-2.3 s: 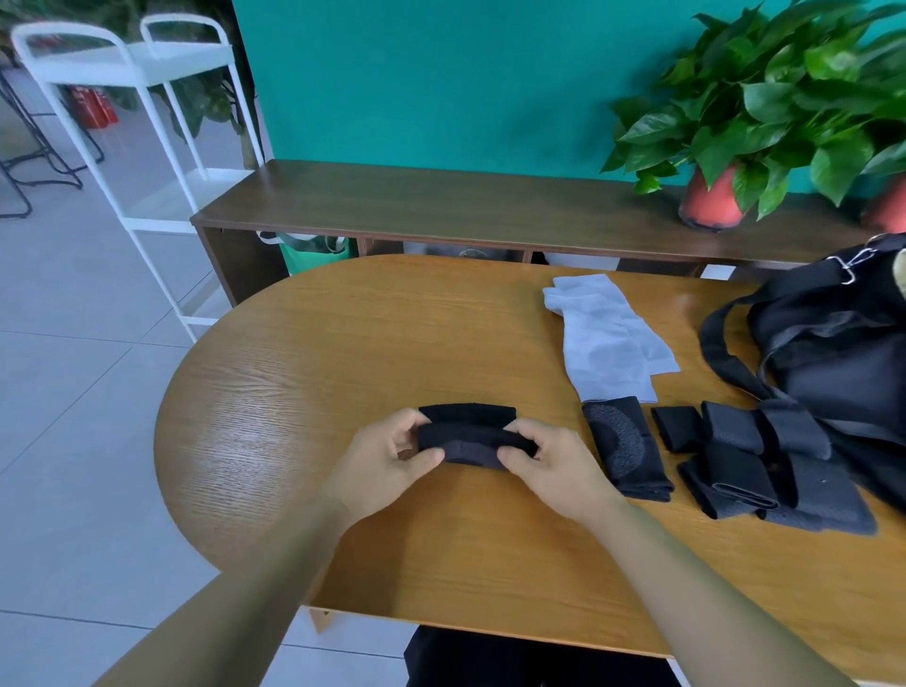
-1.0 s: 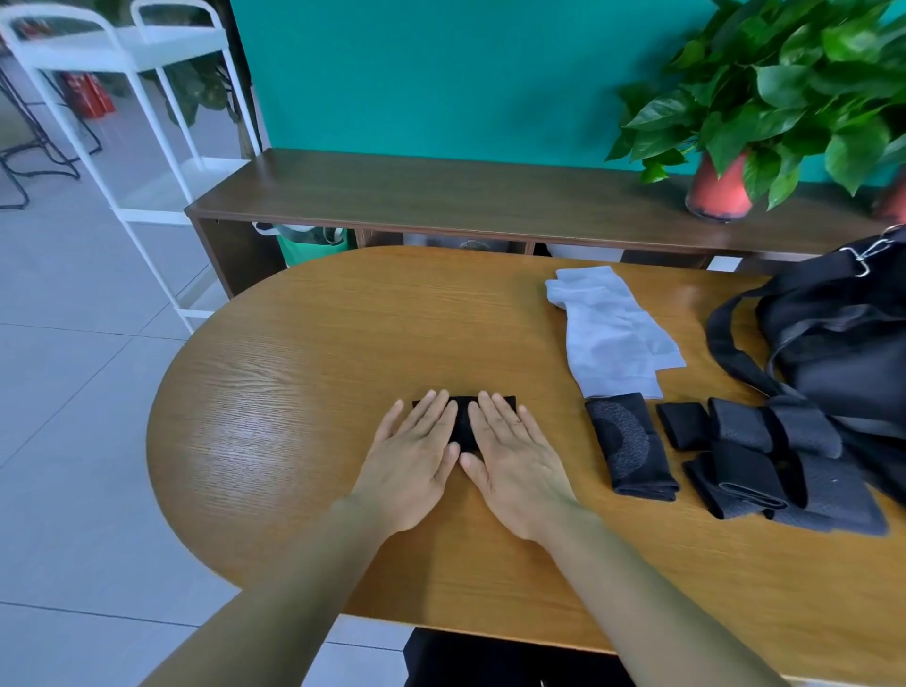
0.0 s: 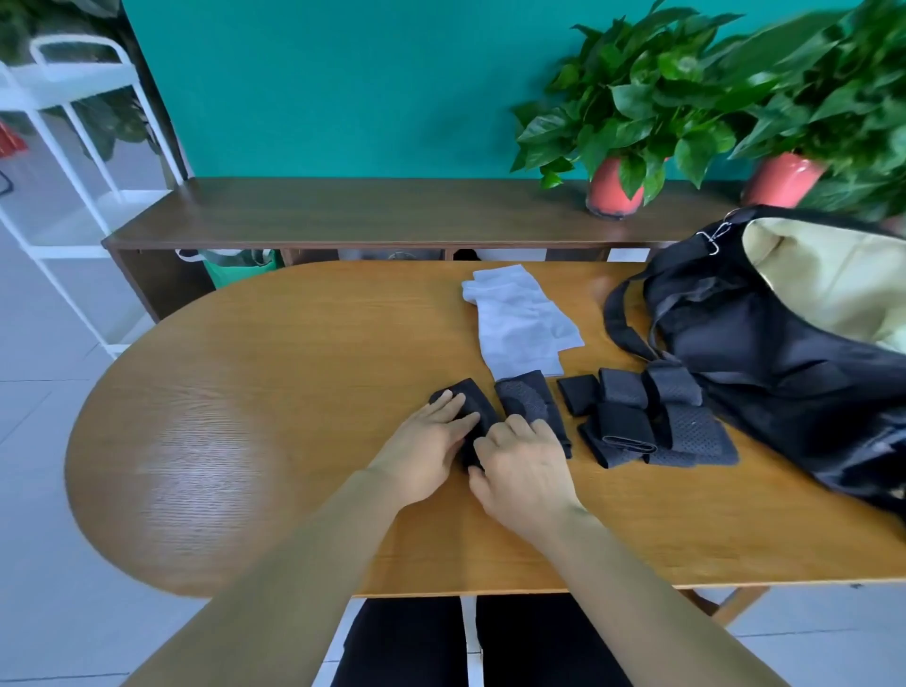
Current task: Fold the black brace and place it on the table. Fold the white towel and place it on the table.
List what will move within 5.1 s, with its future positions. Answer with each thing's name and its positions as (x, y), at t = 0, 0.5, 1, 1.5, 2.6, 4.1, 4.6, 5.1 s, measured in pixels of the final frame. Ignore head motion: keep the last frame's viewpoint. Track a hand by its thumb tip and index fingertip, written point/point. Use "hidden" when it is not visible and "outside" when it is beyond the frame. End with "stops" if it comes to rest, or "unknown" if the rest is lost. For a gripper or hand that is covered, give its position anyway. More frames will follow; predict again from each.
black brace: (470, 416) (484, 414) stops
white towel-like sleeve: (512, 331) (512, 331) (512, 331) (512, 331) (430, 305) (354, 417) (347, 414) (373, 444)
left hand: (458, 430)/(477, 403) (462, 423)/(499, 398) (489, 439)/(489, 396) (476, 375)/(484, 348) (390, 285)/(388, 254) (352, 455)/(330, 373) (360, 484)/(356, 417) (382, 536)/(385, 487)
right hand: (481, 477)/(497, 475) (491, 447)/(489, 445) (512, 432)/(501, 432) (542, 353)/(534, 361) (461, 302)/(466, 283) (362, 409)/(379, 366) (376, 472)/(367, 417) (406, 508)/(414, 501)

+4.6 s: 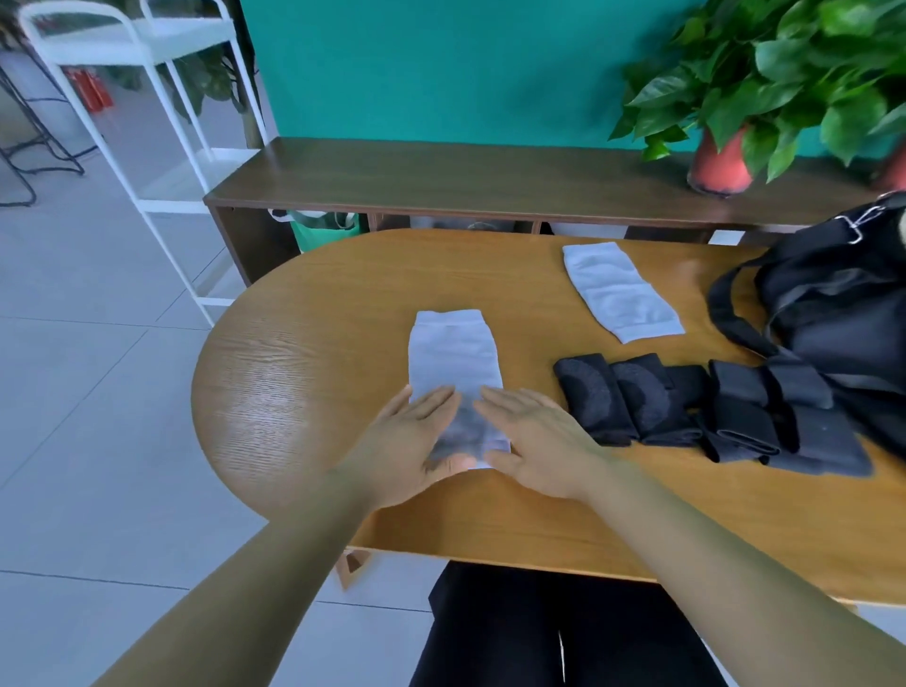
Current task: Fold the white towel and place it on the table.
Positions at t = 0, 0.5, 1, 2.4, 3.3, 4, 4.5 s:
white towel-like sleeve: (456, 385) (482, 418) (479, 411) (470, 401) (477, 404) stops
left hand: (474, 456)/(459, 389) (489, 508)/(489, 461) (461, 448)/(450, 467) (489, 467)/(478, 411) (441, 370)/(441, 342) (449, 367)/(447, 335) (439, 363)/(438, 359)
right hand: (481, 445)/(470, 389) (513, 484)/(516, 477) (522, 463)/(519, 436) (505, 430)/(509, 409) (515, 374)/(535, 384) (484, 374)/(488, 333) (504, 360)/(508, 352)

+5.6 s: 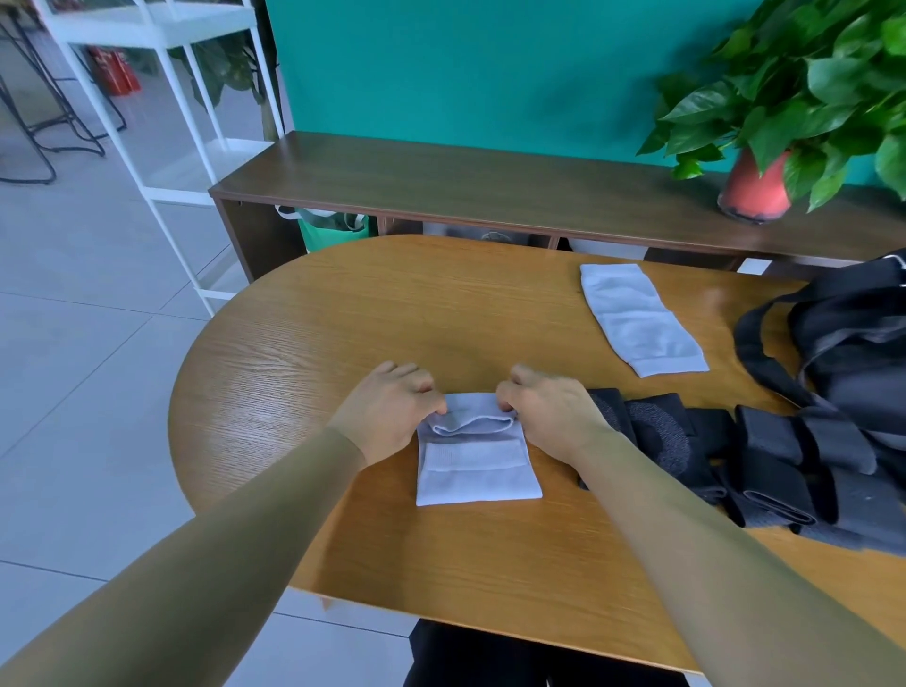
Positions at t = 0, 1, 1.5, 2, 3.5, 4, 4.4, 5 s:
white towel-like sleeve: (476, 450) (474, 458) (476, 460) (476, 451) (468, 437) (472, 432) (504, 428) (679, 431)
left hand: (401, 429)/(435, 422) (468, 488)/(467, 422) (432, 510)/(466, 462) (434, 483)/(447, 478) (466, 458)/(463, 402) (449, 430)/(443, 412) (491, 411)/(498, 394) (663, 423)/(676, 384)
right hand: (532, 402)/(509, 403) (489, 466)/(485, 418) (523, 514)/(486, 454) (529, 467)/(505, 467) (458, 464)/(473, 407) (469, 444)/(474, 406) (522, 424)/(523, 421) (710, 431)/(734, 454)

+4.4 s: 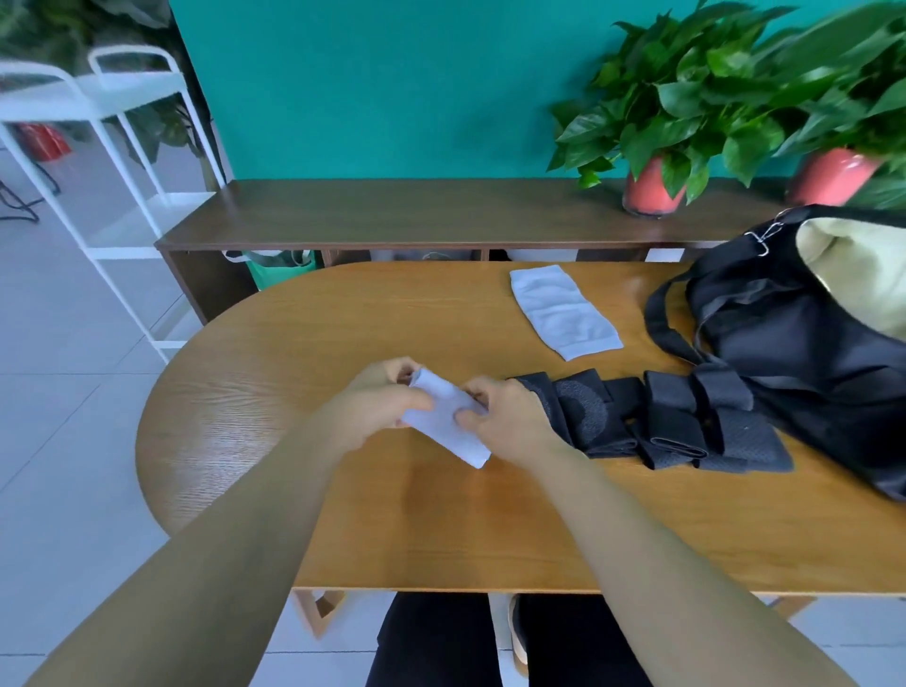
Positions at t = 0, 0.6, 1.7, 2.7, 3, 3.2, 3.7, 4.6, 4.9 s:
white towel-like sleeve: (446, 416) (597, 399) (607, 402) stops
white towel-like sleeve: (563, 312) (563, 312) (563, 312) (460, 311) (430, 334) (407, 360) (410, 413) (418, 420) (414, 427)
left hand: (431, 402)/(435, 387) (582, 393)/(590, 359) (514, 351)/(557, 316) (427, 351)/(439, 348) (391, 372)/(401, 388) (376, 390)/(389, 401) (426, 493)/(419, 433) (403, 471)/(414, 467) (403, 496)/(411, 490)
right hand: (460, 410)/(461, 408) (619, 394)/(638, 409) (639, 353)/(638, 360) (486, 349)/(474, 339) (452, 381)/(437, 375) (438, 411)/(421, 412) (442, 469)/(430, 432) (468, 522)/(449, 455) (461, 482)/(459, 490)

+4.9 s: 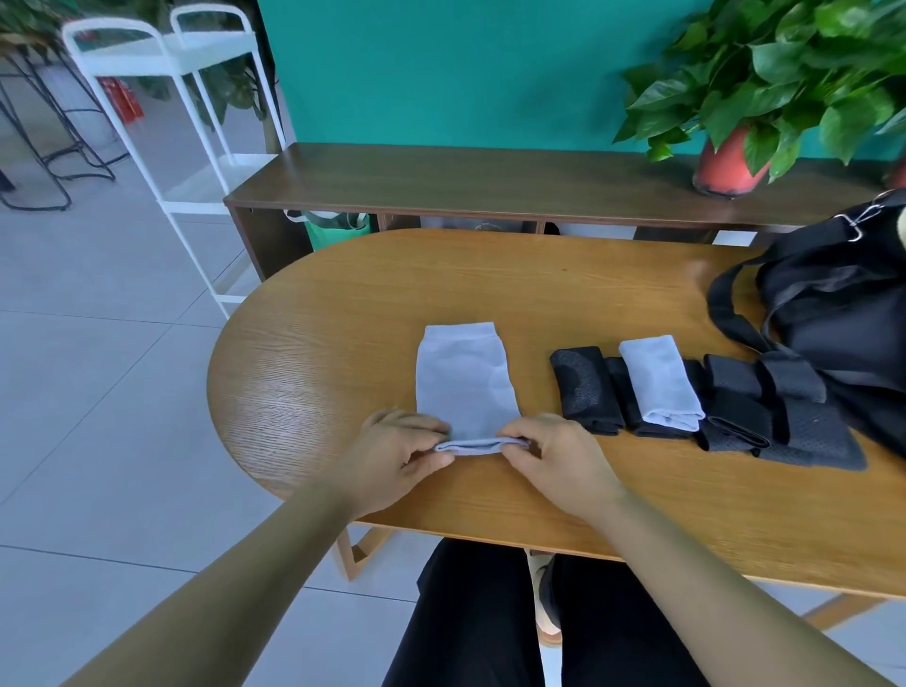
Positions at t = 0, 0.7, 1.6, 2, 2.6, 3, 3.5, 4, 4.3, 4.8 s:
white towel-like sleeve: (464, 387) (462, 389) (459, 391) (461, 390) (467, 398) (464, 397) (456, 413) stops
left hand: (452, 450)/(457, 447) (433, 401)/(421, 422) (467, 457)/(469, 403) (449, 399)/(453, 370) (440, 375)/(428, 352) (431, 375)/(423, 370) (399, 376)/(425, 373) (412, 397)/(439, 401) (413, 412)/(436, 411) (416, 434)/(440, 402)
right hand: (508, 444)/(505, 451) (495, 398)/(509, 412) (470, 461)/(478, 406) (489, 405)/(488, 383) (485, 372)/(499, 350) (499, 358)/(502, 359) (509, 384)/(496, 388) (513, 392)/(497, 392) (495, 404)/(475, 407) (484, 409)/(462, 374)

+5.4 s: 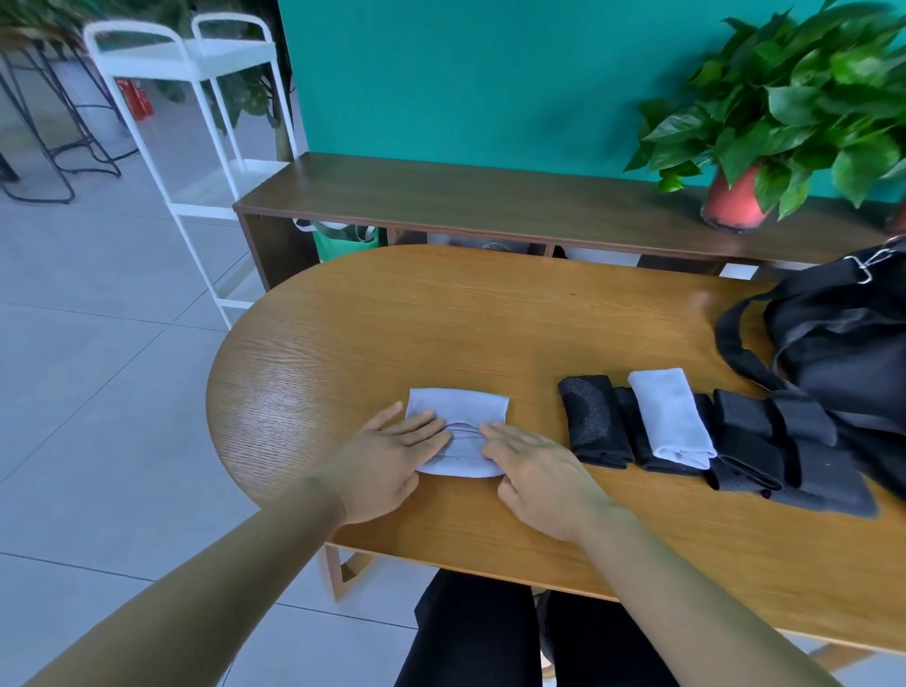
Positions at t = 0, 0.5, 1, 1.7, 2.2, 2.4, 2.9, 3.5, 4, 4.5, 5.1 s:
white towel-like sleeve: (459, 432) (456, 444) (455, 413) (457, 407) (462, 409) (460, 405) (453, 404) (575, 427) (695, 383) (751, 389) (751, 389)
left hand: (415, 462)/(450, 423) (415, 491)/(447, 440) (427, 401)/(398, 431) (423, 384)/(401, 376) (463, 433)/(456, 381) (459, 427)/(454, 379) (433, 405)/(438, 382) (533, 391)/(525, 373) (602, 362)/(593, 326) (664, 402)/(663, 365) (681, 455)/(680, 411)
right hand: (500, 466)/(474, 432) (507, 452)/(490, 447) (499, 390)/(501, 403) (501, 380)/(520, 378) (473, 429)/(470, 404) (469, 432)/(468, 397) (471, 421)/(466, 390) (539, 437)/(560, 426) (653, 410)/(655, 421) (734, 396)/(751, 389) (718, 431)/(745, 413)

